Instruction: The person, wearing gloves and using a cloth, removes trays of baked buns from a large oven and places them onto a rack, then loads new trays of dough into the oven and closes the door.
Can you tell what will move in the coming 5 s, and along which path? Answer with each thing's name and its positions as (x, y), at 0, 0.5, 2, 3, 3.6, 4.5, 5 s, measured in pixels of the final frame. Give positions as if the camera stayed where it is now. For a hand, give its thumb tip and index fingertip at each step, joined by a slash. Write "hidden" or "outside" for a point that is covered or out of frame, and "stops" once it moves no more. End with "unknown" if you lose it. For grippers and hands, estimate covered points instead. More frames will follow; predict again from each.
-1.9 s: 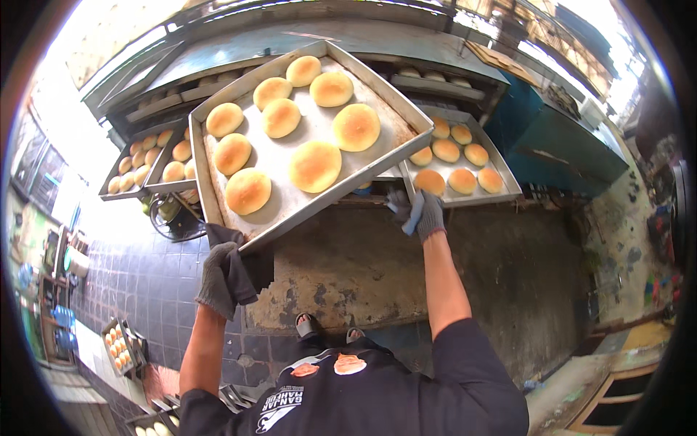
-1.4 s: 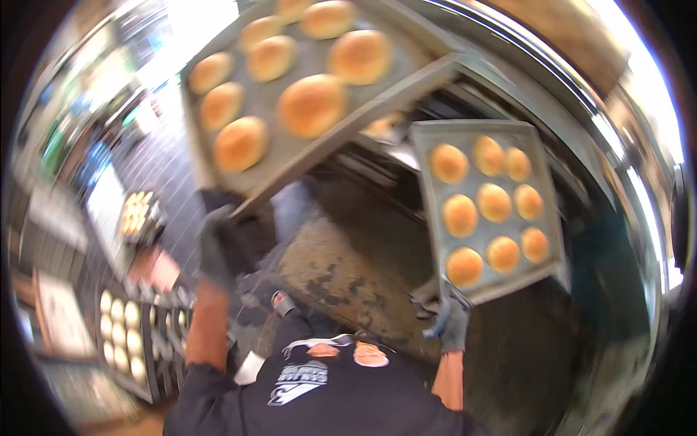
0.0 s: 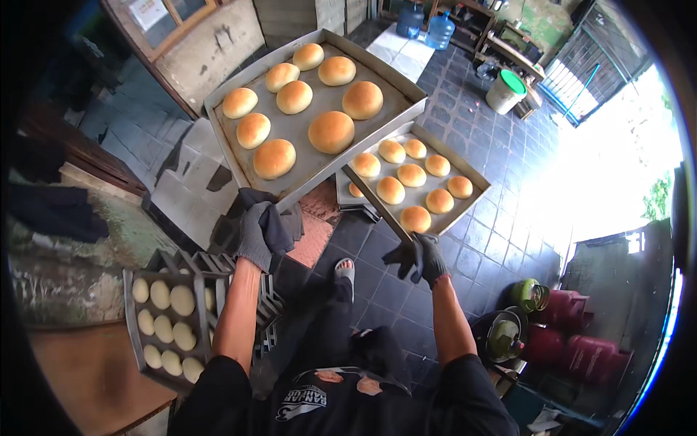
metal tray of golden buns: (307, 114) (362, 130) (386, 157) (386, 157) (386, 157) (386, 157) hidden
metal tray of golden buns: (412, 180) (391, 179) (461, 210) hidden hidden hidden hidden
metal tray of golden buns: hidden hidden hidden outside outside (543, 150) (373, 90)
metal tray of golden buns: hidden hidden hidden outside outside (530, 318) (419, 152)
dark brown-grey cloth: (272, 221) (325, 204) (514, 276) (517, 429) outside (412, 250) (330, 176)
grey cloth with light blue patch: (407, 258) (381, 221) (529, 341) outside outside (455, 379) (403, 218)
left hand: (264, 209)/(273, 207) (321, 195)/(325, 196) (513, 251)/(515, 268) (525, 434)/(516, 433) outside (425, 230)/(426, 237) (321, 156)/(326, 159)
right hand: (414, 238)/(404, 248) (385, 209)/(382, 210) (531, 363)/(530, 356) outside outside (477, 375)/(469, 375) (413, 202)/(407, 204)

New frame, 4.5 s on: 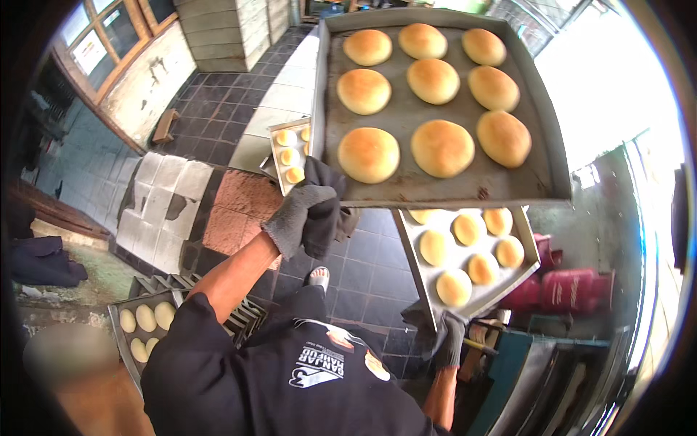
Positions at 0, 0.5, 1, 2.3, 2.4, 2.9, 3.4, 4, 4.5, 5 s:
metal tray of golden buns: (433, 104) (285, 94) (299, 141) (319, 148) stops
metal tray of golden buns: (468, 249) (336, 141) hidden (322, 183) (322, 183) hidden hidden hidden hidden hidden
dark brown-grey cloth: (325, 209) (261, 179) (274, 208) (342, 266) (375, 283) (464, 430) outside outside outside outside
grey cloth with light blue patch: (425, 327) (338, 202) (334, 214) (410, 271) (432, 291) outside outside outside outside outside
left hand: (330, 191)/(334, 197) (250, 164)/(255, 165) (275, 200)/(275, 200) (349, 250)/(351, 257) (381, 270)/(383, 275) (469, 430)/(463, 435) outside outside outside outside
right hand: (444, 318)/(437, 321) (344, 185)/(339, 189) (330, 203)/(328, 205) (428, 267)/(423, 263) (458, 300)/(454, 291) outside outside outside unknown

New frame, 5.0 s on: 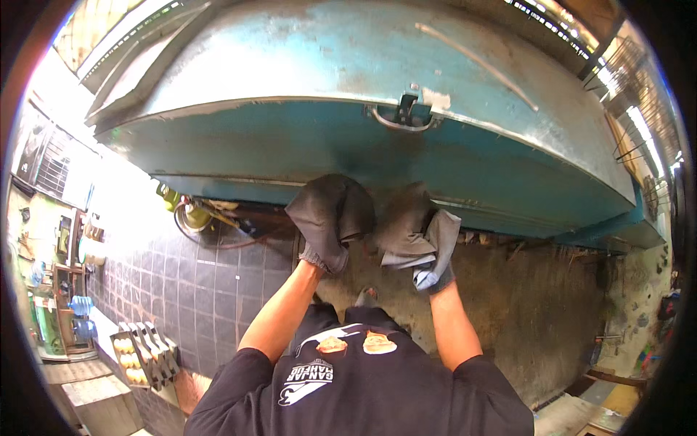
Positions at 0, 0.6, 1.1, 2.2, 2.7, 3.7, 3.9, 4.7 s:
wide teal oven door with dented lining: (365, 205) (362, 207) (312, 239) (295, 235) stops
metal tray of pale buns: hidden hidden (283, 181) (288, 271) (240, 290) (201, 260) (201, 259) (193, 257)
metal tray of pale buns: hidden hidden (209, 178) (209, 178) (209, 178) (242, 174) (258, 178) (277, 256)
dark brown-grey cloth: (330, 216) (363, 231) (365, 280) (236, 298) (230, 343) (215, 333) (218, 329) (220, 322)
grey cloth with light blue patch: (414, 231) (420, 236) (352, 224) (329, 336) (312, 332) (305, 208) (304, 238) (295, 324)
left hand: (340, 216)/(330, 192) (373, 216)/(380, 215) (359, 263)/(360, 261) (230, 284)/(254, 294) (232, 331)/(231, 330) (210, 320)/(211, 318) (211, 318)/(212, 316) (215, 307)/(218, 308)
right hand: (418, 219)/(411, 205) (404, 213)/(406, 217) (348, 224)/(353, 193) (333, 315)/(327, 324) (303, 313)/(308, 314) (298, 213)/(298, 201) (299, 231)/(304, 225) (297, 304)/(295, 309)

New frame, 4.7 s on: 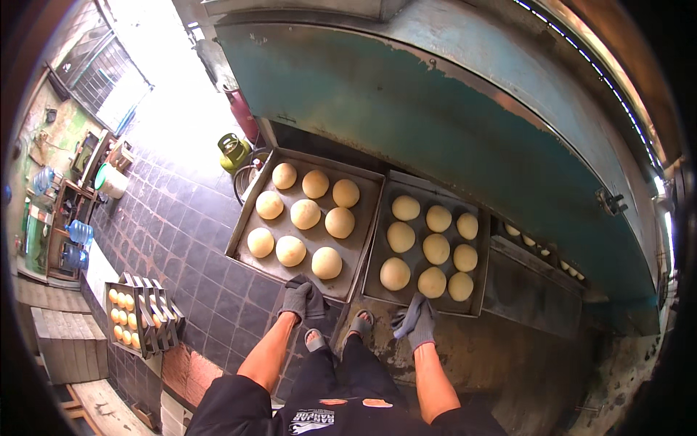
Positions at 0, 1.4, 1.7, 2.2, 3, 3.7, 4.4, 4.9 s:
metal tray of pale buns: (305, 218) hidden hidden (365, 173) stops
metal tray of pale buns: (432, 246) hidden hidden (457, 214) stops
metal tray of lightly browned buns: (526, 242) hidden (508, 264) (510, 291) (467, 330) (449, 341) (448, 340) (496, 331)
metal tray of partly browned buns: (572, 271) (572, 271) (572, 271) (572, 271) (572, 271) (559, 287) (514, 251) (526, 242)
dark brown-grey cloth: (308, 302) (371, 270) (463, 342) (421, 346) (438, 392) (433, 400) (440, 400) (490, 387)
grey cloth with light blue patch: (407, 319) (463, 286) (510, 281) (475, 345) (536, 342) (530, 327) (538, 276) (554, 324)
left hand: (309, 283)/(310, 284) (389, 267)/(384, 249) (469, 343)/(468, 328) (426, 339)/(425, 331) (439, 384)/(440, 383) (433, 391)/(434, 391) (438, 395)/(437, 396) (489, 379)/(490, 379)
right hand: (418, 299)/(410, 304) (494, 287)/(477, 275) (522, 265)/(513, 258) (486, 331)/(481, 332) (539, 335)/(537, 325) (533, 319)/(532, 310) (536, 271)/(538, 261) (561, 320)/(566, 304)

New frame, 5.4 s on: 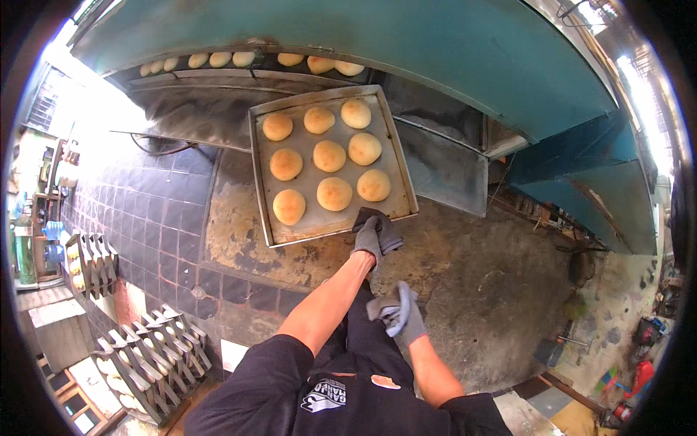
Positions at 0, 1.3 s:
metal tray of lightly browned buns: (330, 161) (393, 188)
dark brown-grey cloth: (379, 231) (286, 262)
grey cloth with light blue patch: (390, 310) (470, 233)
left hand: (375, 215)/(384, 215) (281, 255)/(288, 252)
right hand: (402, 285)/(390, 291) (460, 228)/(464, 221)

